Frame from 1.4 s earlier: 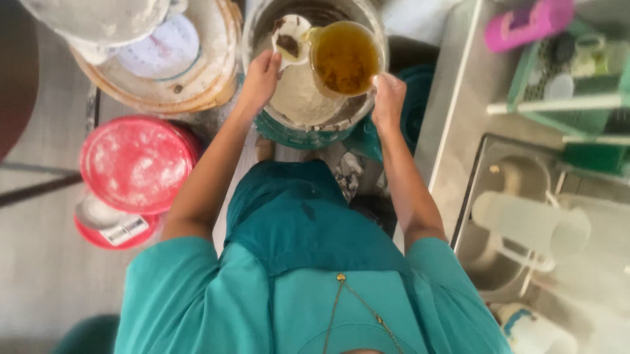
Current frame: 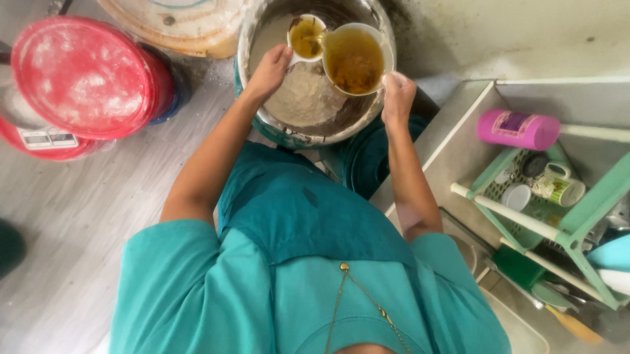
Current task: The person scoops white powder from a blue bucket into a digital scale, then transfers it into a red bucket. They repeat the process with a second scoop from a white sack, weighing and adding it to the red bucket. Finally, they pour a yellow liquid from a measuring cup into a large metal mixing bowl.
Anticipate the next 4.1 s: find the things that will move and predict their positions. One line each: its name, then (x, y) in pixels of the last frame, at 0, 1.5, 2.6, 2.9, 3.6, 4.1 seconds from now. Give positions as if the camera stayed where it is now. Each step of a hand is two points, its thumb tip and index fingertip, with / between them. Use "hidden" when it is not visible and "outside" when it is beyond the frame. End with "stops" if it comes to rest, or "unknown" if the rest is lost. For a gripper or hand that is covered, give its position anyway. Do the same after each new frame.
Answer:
clear plastic measuring jug: (354, 60) (349, 60) (354, 59) (363, 56) (377, 52) (357, 58)
left hand: (290, 48)/(295, 58) (288, 60)/(294, 62) (287, 61)/(291, 67) (287, 61)/(288, 69) (281, 63)/(287, 56) (295, 58)/(298, 64)
right hand: (386, 76)/(386, 87) (381, 69)/(381, 82) (387, 68)/(387, 81) (397, 69)/(397, 83) (407, 71)/(406, 83) (391, 61)/(395, 73)

